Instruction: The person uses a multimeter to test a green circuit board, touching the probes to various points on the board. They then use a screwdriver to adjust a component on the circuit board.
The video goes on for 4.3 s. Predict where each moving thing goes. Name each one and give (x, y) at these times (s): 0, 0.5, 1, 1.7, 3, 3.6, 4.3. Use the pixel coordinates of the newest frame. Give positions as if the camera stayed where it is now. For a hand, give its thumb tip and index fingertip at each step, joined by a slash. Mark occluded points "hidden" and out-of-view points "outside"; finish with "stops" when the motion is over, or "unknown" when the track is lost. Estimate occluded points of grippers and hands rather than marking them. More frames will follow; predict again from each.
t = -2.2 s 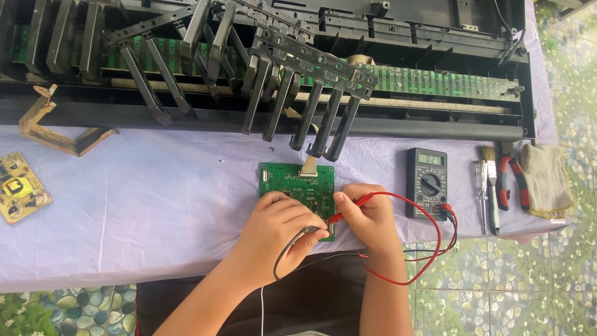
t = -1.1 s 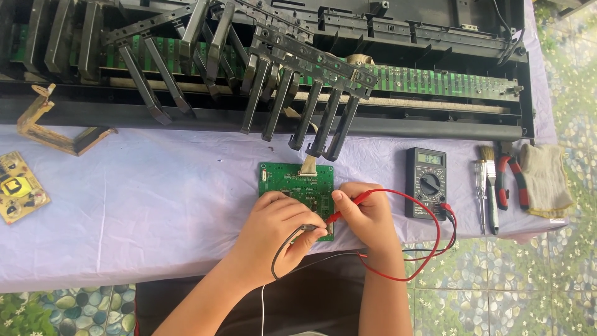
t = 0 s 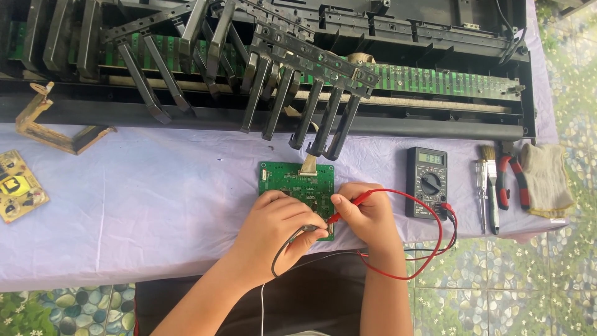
red multimeter probe: (349, 206) (349, 207) (349, 206) (349, 206) (328, 209) stops
black multimeter probe: (311, 228) (310, 224) (308, 222) (307, 222) (277, 202) stops
left hand: (326, 229)/(321, 231) (322, 224)/(319, 231) (322, 223)/(321, 228) (320, 222)/(319, 229) (291, 201)/(288, 217) stops
right hand: (331, 195)/(349, 216) (335, 189)/(351, 216) (334, 192)/(352, 214) (335, 190)/(350, 215) (315, 194)/(316, 216) (314, 193)/(317, 216) (313, 194)/(325, 217)

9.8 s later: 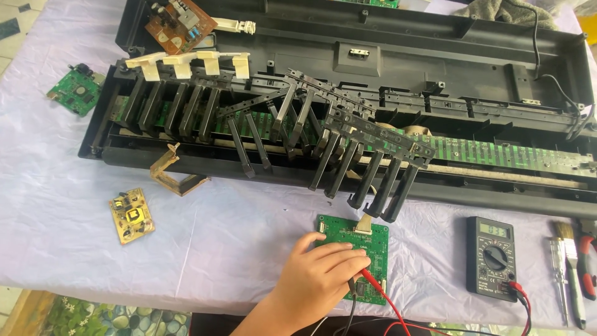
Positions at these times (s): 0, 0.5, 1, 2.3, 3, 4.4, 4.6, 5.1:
red multimeter probe: (371, 279) (372, 280) (372, 281) (361, 248) (360, 247) (347, 236) (347, 238) (346, 267)
black multimeter probe: (353, 285) (352, 286) (350, 282) (310, 243) (312, 244) (298, 230) (302, 236) (310, 253)
left hand: (340, 263)/(363, 265) (343, 262)/(364, 264) (351, 266)/(367, 260) (322, 244)/(321, 257) (325, 244)/(320, 259) (305, 230)/(308, 234) (309, 234)/(310, 235) (321, 256)/(306, 276)

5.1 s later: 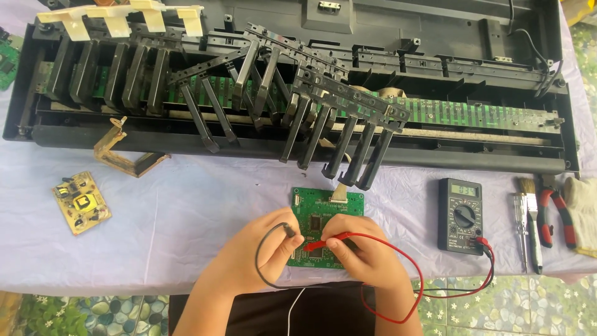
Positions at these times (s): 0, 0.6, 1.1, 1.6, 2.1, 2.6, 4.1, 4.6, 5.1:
left hand: (300, 233)/(285, 253) (306, 236)/(293, 247) (308, 237)/(296, 246) (307, 237)/(296, 244) (307, 235)/(296, 245) (308, 233)/(300, 242) (283, 231)/(281, 213) (288, 230)/(288, 219) (291, 231)/(288, 220)
right hand: (330, 239)/(327, 244) (328, 240)/(325, 247) (328, 240)/(325, 247) (326, 239)/(325, 246) (325, 236)/(325, 241) (342, 234)/(333, 241) unknown

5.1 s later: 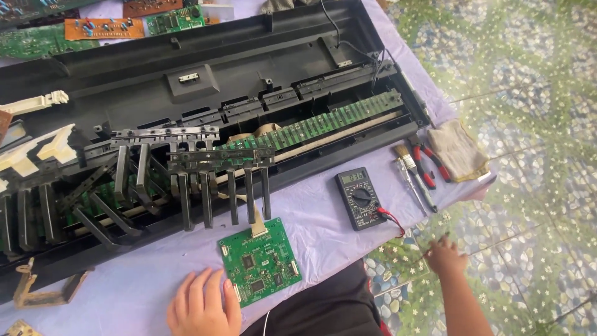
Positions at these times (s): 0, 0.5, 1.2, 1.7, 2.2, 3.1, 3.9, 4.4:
black digital multimeter: (360, 198) (360, 198) (379, 176) (391, 175) stops
clear-handled screwdriver: (410, 186) (410, 186) (410, 186) hidden hidden hidden (406, 156) (436, 150)
right hand: (425, 252)/(429, 241) (448, 214)/(451, 200) (360, 181)/(379, 161) (373, 178)/(387, 159) (382, 199)/(397, 175) (423, 186)/(422, 185) (407, 161)/(396, 151) (440, 152)/(448, 143)

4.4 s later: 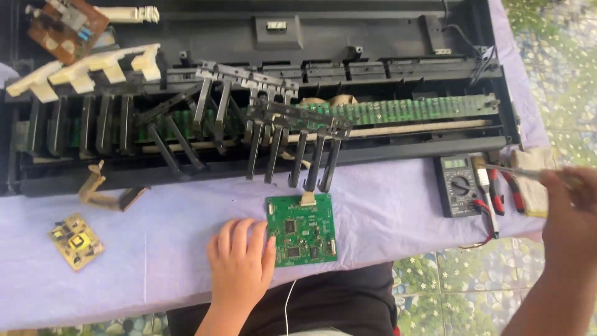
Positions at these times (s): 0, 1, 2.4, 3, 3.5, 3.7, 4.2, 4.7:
clear-handled screwdriver: (530, 175) (337, 206) (327, 221) (332, 223) (331, 224) stops
left hand: (267, 238)/(263, 227) (283, 236)/(289, 221) (276, 225)/(275, 210) (275, 226)/(277, 210) (274, 227)/(277, 211) (274, 228)/(277, 210) (285, 233)/(284, 202) (282, 234)/(282, 201)
right hand: (535, 178)/(552, 171) (340, 212)/(335, 209) (333, 229)/(328, 235) (336, 231)/(332, 234) (337, 230)/(334, 235) (337, 230)/(332, 234) (336, 229)/(329, 231) (334, 231)/(326, 234)

